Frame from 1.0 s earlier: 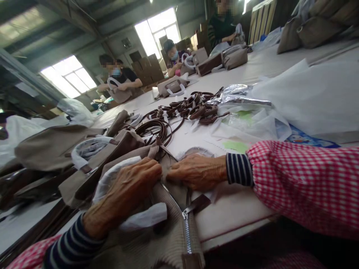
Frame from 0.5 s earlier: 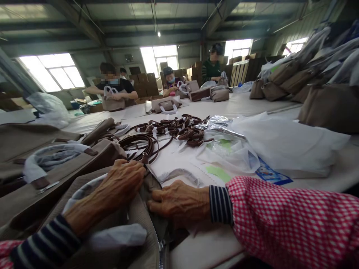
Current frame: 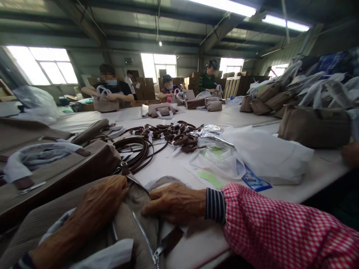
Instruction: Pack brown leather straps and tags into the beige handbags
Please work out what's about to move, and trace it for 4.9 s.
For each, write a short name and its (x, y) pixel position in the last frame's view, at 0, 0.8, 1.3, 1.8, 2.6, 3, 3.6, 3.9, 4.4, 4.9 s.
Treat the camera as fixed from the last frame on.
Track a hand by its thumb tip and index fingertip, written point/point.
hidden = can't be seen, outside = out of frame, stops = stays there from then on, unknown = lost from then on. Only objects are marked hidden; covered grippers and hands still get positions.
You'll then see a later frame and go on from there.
beige ribbed handbag with wrapped handles: (109, 232) (99, 249) (103, 240) (103, 241) (102, 241) (99, 245) (113, 248) (114, 247) (116, 260) (115, 266)
coiled brown leather strap: (185, 142) (185, 142) (185, 142) (185, 142) (185, 142) (183, 146) (180, 150) (178, 153) (172, 184) (170, 188)
right hand: (158, 213)/(145, 215) (221, 165)/(230, 172) (233, 176)/(241, 183) (230, 185)/(239, 190) (190, 151)/(190, 151) (184, 144)/(181, 144) unknown

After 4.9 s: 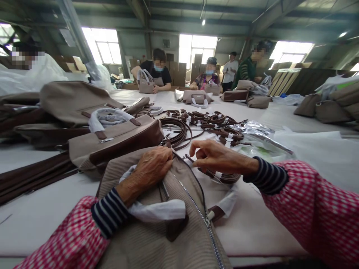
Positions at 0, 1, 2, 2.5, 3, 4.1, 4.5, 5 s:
beige ribbed handbag with wrapped handles: (163, 217) (164, 217) (163, 213) (164, 211) stops
coiled brown leather strap: (222, 172) (216, 175) (217, 166) (217, 165) (215, 165) (211, 164) (209, 166) (204, 177)
right hand: (194, 164)/(192, 159) (188, 159)/(191, 163) (178, 167)/(177, 167) (182, 167)/(178, 169) (180, 167)/(176, 167) (177, 167)/(171, 162) (180, 169)/(172, 161) (174, 168)/(170, 157)

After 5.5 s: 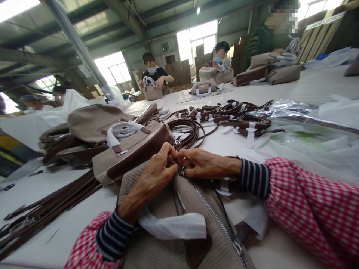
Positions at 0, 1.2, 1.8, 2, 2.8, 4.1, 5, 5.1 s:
beige ribbed handbag with wrapped handles: (179, 220) (163, 238) (162, 246) (166, 247) (171, 247) (168, 240) (173, 238) (173, 238)
coiled brown leather strap: (226, 178) (215, 180) (216, 180) (216, 181) (221, 175) (221, 175) stops
left hand: (175, 166)/(176, 159) (171, 174)/(170, 175) (170, 177)/(169, 176) (171, 172)/(168, 176) (161, 179)/(166, 178) (167, 176)/(170, 178) (169, 179)/(177, 176) (168, 178)/(176, 176)
right hand: (190, 173)/(186, 168) (179, 172)/(177, 175) (178, 173)/(172, 175) (181, 172)/(177, 178) (174, 177)/(179, 181) (177, 179)/(182, 183) (177, 180)/(181, 186) (177, 181)/(181, 187)

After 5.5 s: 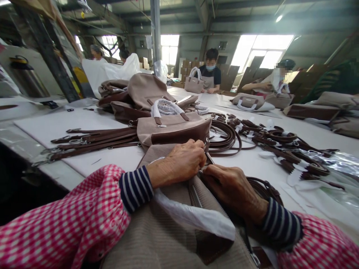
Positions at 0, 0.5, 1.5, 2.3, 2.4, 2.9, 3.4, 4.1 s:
beige ribbed handbag with wrapped handles: (185, 220) (183, 218) (183, 222) (187, 216) (187, 212) stops
coiled brown leather strap: (261, 194) (260, 194) (256, 204) (249, 193) stops
left hand: (200, 163)/(201, 167) (194, 165)/(201, 169) (204, 160)/(200, 166) (213, 160)/(209, 162) (212, 160)/(207, 162) (212, 157)/(211, 160) (209, 155)/(208, 159) (206, 155)/(206, 159)
right hand: (206, 176)/(205, 179) (208, 176)/(206, 180) (215, 179)/(203, 173) (225, 157)/(228, 164) (217, 152)/(220, 158) (216, 151)/(214, 160) (212, 152)/(212, 163) (211, 152)/(211, 162)

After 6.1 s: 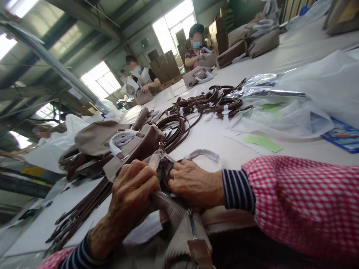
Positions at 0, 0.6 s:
left hand: (155, 179)/(155, 194) (146, 177)/(149, 192)
right hand: (176, 188)/(176, 187) (162, 209)/(161, 202)

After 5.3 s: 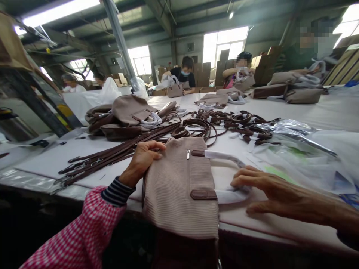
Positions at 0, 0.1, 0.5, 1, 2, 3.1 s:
beige ribbed handbag with wrapped handles: (181, 188) (189, 190) (194, 191) (193, 182) (190, 197) (195, 187)
left hand: (163, 158)/(168, 151) (165, 160)/(169, 153) (172, 153)/(173, 147) (222, 148)/(215, 138) (200, 136)/(195, 133) (198, 138)/(195, 143)

